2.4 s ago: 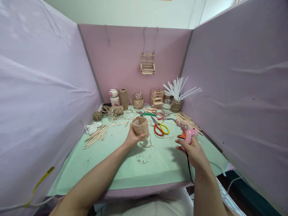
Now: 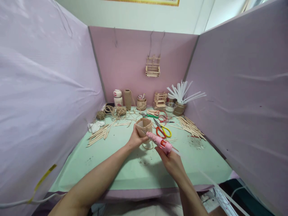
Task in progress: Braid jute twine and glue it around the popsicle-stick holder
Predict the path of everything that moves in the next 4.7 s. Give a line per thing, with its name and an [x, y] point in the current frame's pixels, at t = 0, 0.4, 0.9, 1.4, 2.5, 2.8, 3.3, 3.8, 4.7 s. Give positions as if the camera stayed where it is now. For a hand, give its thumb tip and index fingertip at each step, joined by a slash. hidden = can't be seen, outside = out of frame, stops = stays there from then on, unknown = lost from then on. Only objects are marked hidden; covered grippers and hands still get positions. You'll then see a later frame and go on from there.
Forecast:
pink hot glue gun: [161, 143] [161, 143] [161, 142] [161, 142] [163, 142] [163, 142] [166, 139] [191, 141] [191, 146]
right hand: [157, 147]/[155, 139] [157, 146]/[154, 138] [157, 146]/[155, 139] [158, 146]/[156, 141] [159, 146]/[158, 135] [160, 146]/[159, 137] [163, 143]/[162, 142] [186, 143]/[189, 145] [151, 132]/[151, 133]

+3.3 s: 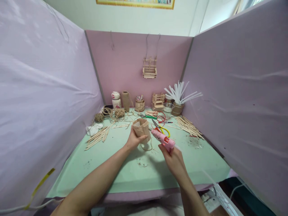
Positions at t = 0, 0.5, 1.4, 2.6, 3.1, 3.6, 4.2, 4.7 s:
popsicle-stick holder: [142, 130] [142, 130] [144, 130] [147, 136] stops
pink hot glue gun: [164, 140] [189, 141] [189, 145] stops
left hand: [148, 135]/[140, 123] [147, 134]/[140, 123] [150, 137]/[141, 125] [150, 141]/[148, 127] [147, 138]/[146, 125] [146, 137]/[147, 126] stops
right hand: [161, 144]/[160, 142] [185, 143]/[187, 145] [149, 133]/[149, 134] [149, 132]/[155, 122] [147, 136]/[154, 123] [151, 135]/[154, 123] [150, 136]/[155, 122] [149, 137]/[153, 123]

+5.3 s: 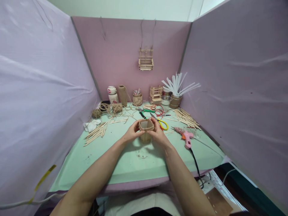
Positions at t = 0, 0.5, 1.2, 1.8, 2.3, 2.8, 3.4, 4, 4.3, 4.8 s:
popsicle-stick holder: [145, 130] [143, 128] [141, 126] [142, 128] [139, 124] [136, 121] [140, 119] [139, 126] [141, 128] [141, 129]
left hand: [145, 132]/[145, 120] [146, 129]/[142, 121] [145, 129]/[140, 121] [146, 130]/[142, 120] [144, 128]/[136, 118] [142, 125]/[133, 117] [136, 120]/[136, 115] [143, 127]/[139, 118] [139, 122]/[139, 118] [143, 130]/[143, 119]
right hand: [147, 131]/[151, 116] [146, 128]/[155, 114] [144, 123]/[144, 114] [146, 124]/[145, 114] [141, 123]/[140, 113] [137, 123]/[145, 107] [141, 122]/[143, 115] [144, 119]/[145, 114] [143, 121]/[146, 114] [143, 121]/[146, 113]

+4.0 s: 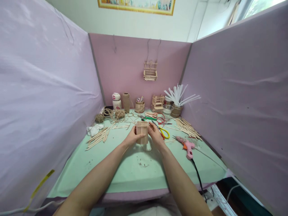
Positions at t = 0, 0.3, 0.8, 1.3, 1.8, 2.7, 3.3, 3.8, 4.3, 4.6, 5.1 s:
popsicle-stick holder: [142, 133] [144, 135] [144, 135] [132, 124] [119, 119] [136, 125] [156, 117] [160, 116] [138, 118] stops
length of jute twine: [147, 151] [147, 151] [147, 151] [147, 151] [147, 151] [147, 151] [147, 140] [134, 139] [109, 142] [122, 138] [130, 141]
left hand: [146, 134]/[142, 125] [142, 129]/[142, 125] [146, 137]/[146, 126] [127, 120]/[135, 122] [125, 122]/[116, 117] [139, 129]/[134, 120] [144, 130]/[143, 127] [130, 124]/[130, 125] [105, 116]/[105, 116] [122, 118]/[121, 119] [126, 120]/[124, 121]
right hand: [148, 126]/[148, 122] [146, 128]/[149, 121] [147, 128]/[149, 120] [148, 126]/[146, 124] [152, 125]/[152, 126] [134, 137]/[135, 122] [149, 122]/[159, 115] [150, 119]/[162, 116] [134, 123]/[141, 116] [136, 120]/[143, 114] [138, 126]/[137, 128]

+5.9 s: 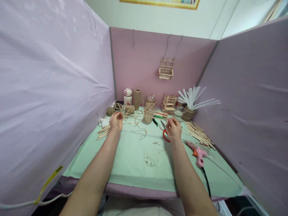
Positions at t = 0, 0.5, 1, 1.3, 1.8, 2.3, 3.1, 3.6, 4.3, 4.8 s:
length of jute twine: [143, 128] [149, 127] [176, 118] [147, 139] [145, 138] [149, 139] [149, 137] [148, 133] stops
left hand: [120, 113]/[118, 113] [114, 115]/[112, 115] [107, 116]/[106, 117] [116, 112]/[116, 112] [137, 118]/[137, 120] [150, 127]/[150, 129] [145, 126]/[146, 126] [147, 125]/[146, 128] [148, 126]/[147, 127] [150, 129]/[150, 127]
right hand: [169, 118]/[172, 119] [200, 119]/[198, 117] [270, 124]/[285, 136] [218, 107]/[212, 108] [166, 117]/[153, 114] [161, 119]/[156, 118] [154, 124]/[153, 127] [152, 125]/[151, 127] [149, 127]/[148, 128] [150, 127]/[148, 128]

